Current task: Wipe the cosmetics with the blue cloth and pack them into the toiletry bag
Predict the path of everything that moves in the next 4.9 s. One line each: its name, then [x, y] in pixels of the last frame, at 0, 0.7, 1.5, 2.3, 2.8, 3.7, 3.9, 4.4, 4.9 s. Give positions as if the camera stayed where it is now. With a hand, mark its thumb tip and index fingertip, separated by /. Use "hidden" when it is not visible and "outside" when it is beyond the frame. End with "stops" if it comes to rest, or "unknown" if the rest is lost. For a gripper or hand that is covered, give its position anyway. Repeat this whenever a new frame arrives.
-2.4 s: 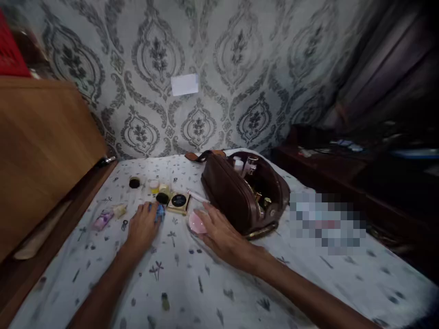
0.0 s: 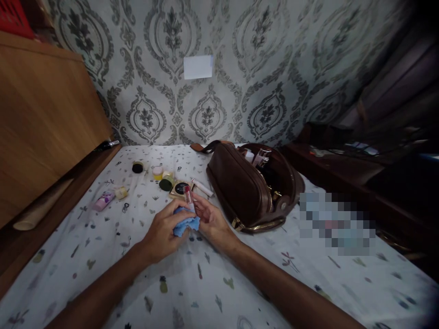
blue cloth: [185, 223] [165, 201] [173, 209] [168, 205] [180, 220] [169, 206] [169, 207] [176, 213] [175, 219]
small red lip gloss bottle: [189, 197] [183, 210] [190, 219] [187, 213] [196, 206] [181, 216] [182, 217] [199, 204] [198, 210]
left hand: [187, 224]/[197, 217] [169, 198]/[170, 195] [177, 206]/[181, 201] [172, 202]/[176, 197] [182, 217]/[190, 214] [175, 202]/[177, 199] [178, 202]/[179, 201] [186, 210]/[188, 204] [188, 209]/[183, 203]
right hand: [186, 222]/[186, 192] [187, 222]/[181, 203] [190, 213]/[185, 208] [188, 217]/[183, 211] [192, 211]/[188, 202] [181, 230]/[177, 211] [183, 229]/[178, 212] [197, 203]/[199, 198] [186, 221]/[189, 211]

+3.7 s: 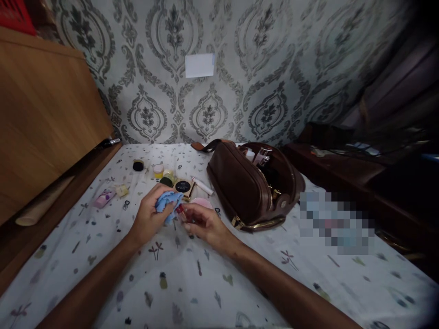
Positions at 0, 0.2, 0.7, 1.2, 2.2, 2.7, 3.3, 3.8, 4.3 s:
blue cloth: [169, 203] [169, 204] [177, 210] [175, 216] [299, 215] [270, 213] [269, 208] [264, 208] [263, 209]
small red lip gloss bottle: [181, 213] [183, 214] [200, 202] [198, 207] [326, 165] [305, 168] hidden hidden hidden
left hand: [176, 199]/[178, 196] [178, 199]/[180, 199] [186, 207]/[188, 201] [189, 206]/[183, 200] [281, 208]/[299, 193] [275, 222]/[292, 216] [283, 214]/[295, 212] [283, 218]/[293, 214] [280, 218]/[292, 213]
right hand: [181, 227]/[178, 208] [184, 225]/[179, 209] [198, 200]/[199, 195] [187, 217]/[190, 208] [325, 179]/[326, 167] [309, 168]/[308, 168] [289, 175]/[287, 180] [294, 181]/[285, 182] [293, 181]/[289, 186]

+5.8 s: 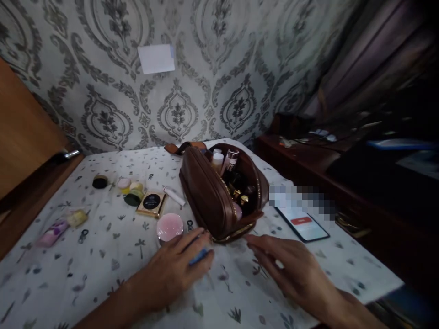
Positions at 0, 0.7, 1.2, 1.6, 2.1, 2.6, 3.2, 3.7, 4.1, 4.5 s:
blue cloth: [199, 257] [165, 240] [52, 209] [69, 216] [76, 217] [92, 221] [120, 229] [120, 225] [120, 223] [146, 239]
pink and purple cream tube: [53, 234] [53, 234] [63, 235] [69, 236] [76, 236] [101, 237] [140, 239] [141, 235] [140, 240] [154, 246]
left hand: [196, 262]/[212, 253] [159, 244]/[175, 229] [55, 216]/[51, 202] [69, 220]/[68, 219] [78, 220]/[75, 208] unknown
right hand: [259, 246]/[243, 237] [177, 252]/[167, 248] [167, 247]/[157, 245] [168, 247]/[160, 250] [167, 246]/[159, 248] [141, 274]/[134, 254] [129, 292]/[141, 233] [148, 251]/[149, 225] [150, 252]/[147, 238] [147, 256]/[148, 240]

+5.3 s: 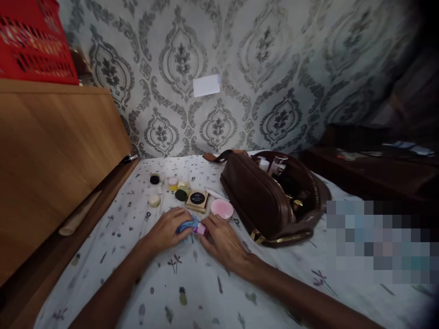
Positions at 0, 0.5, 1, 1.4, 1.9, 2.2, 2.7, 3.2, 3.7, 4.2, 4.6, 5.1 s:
blue cloth: [187, 225] [175, 225] [190, 225] [196, 223] [189, 224] [188, 226] [174, 225] [201, 228] [193, 241] [188, 236] [188, 234] [195, 247]
pink and purple cream tube: [198, 228] [194, 225] [201, 227] [204, 227] [200, 228] [199, 229] [196, 226] [204, 229] [201, 232] [198, 232] [200, 234] [201, 237]
left hand: [192, 226]/[194, 224] [177, 221]/[180, 223] [191, 220]/[196, 216] [197, 227]/[204, 218] [191, 223]/[193, 217] [191, 224]/[193, 217] [182, 217]/[171, 222] [201, 230]/[198, 224] [199, 226]/[193, 229] [194, 220]/[188, 229] [191, 216]/[188, 221] [200, 226]/[196, 229]
right hand: [200, 232]/[202, 230] [203, 233]/[201, 225] [205, 232]/[201, 222] [206, 231]/[204, 227] [203, 235]/[202, 223] [201, 232]/[200, 228] [202, 232]/[202, 222] [201, 236]/[200, 222] [201, 236]/[201, 230] [199, 239]/[198, 225] [197, 242]/[196, 231] [197, 244]/[196, 235]

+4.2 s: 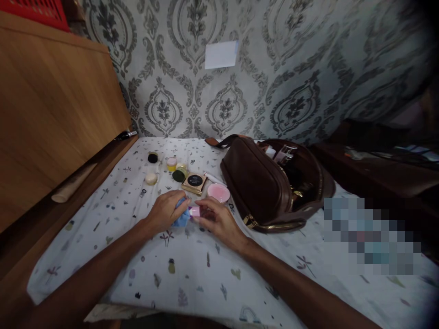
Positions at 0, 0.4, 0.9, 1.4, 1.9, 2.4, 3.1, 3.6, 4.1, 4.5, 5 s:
blue cloth: [182, 214] [183, 212] [188, 224] [178, 214] [172, 207] [181, 206] [175, 198] [188, 203] [175, 195] [198, 213] [189, 209]
left hand: [189, 199]/[182, 208] [187, 196]/[184, 201] [195, 206]/[190, 209] [185, 196]/[179, 204] [179, 188]/[170, 203] [185, 196]/[186, 198] [177, 188]/[175, 194] [193, 207]/[190, 199] [183, 193]/[181, 195] [205, 222]/[206, 199] [193, 214]/[197, 197]
right hand: [192, 217]/[193, 205] [191, 220]/[191, 211] [190, 222]/[190, 213] [193, 218]/[192, 207] [194, 219]/[192, 202] [192, 221]/[192, 208] [192, 220]/[189, 206] [197, 209]/[200, 208] [195, 211]/[195, 203] [202, 201]/[205, 210] [198, 208]/[198, 207]

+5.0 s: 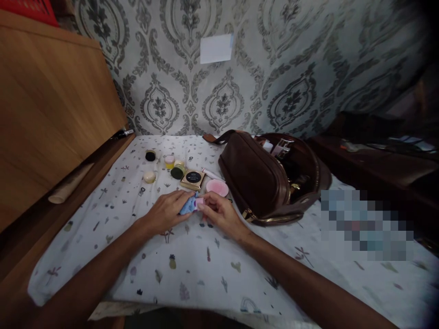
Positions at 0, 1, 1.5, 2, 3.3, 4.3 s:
blue cloth: [188, 206] [187, 205] [191, 207] [185, 203] hidden [293, 243]
pink and purple cream tube: [198, 204] [199, 204] [199, 207] [198, 203] [331, 187] [371, 160]
left hand: [193, 211]/[195, 194] [194, 211]/[196, 197] [196, 213]/[195, 199] [188, 209]/[186, 198] unknown
right hand: [197, 204]/[197, 204] [197, 204]/[197, 199] [198, 201]/[201, 207] [200, 198]/[201, 201] [374, 183]/[347, 166] [391, 152]/[377, 155]

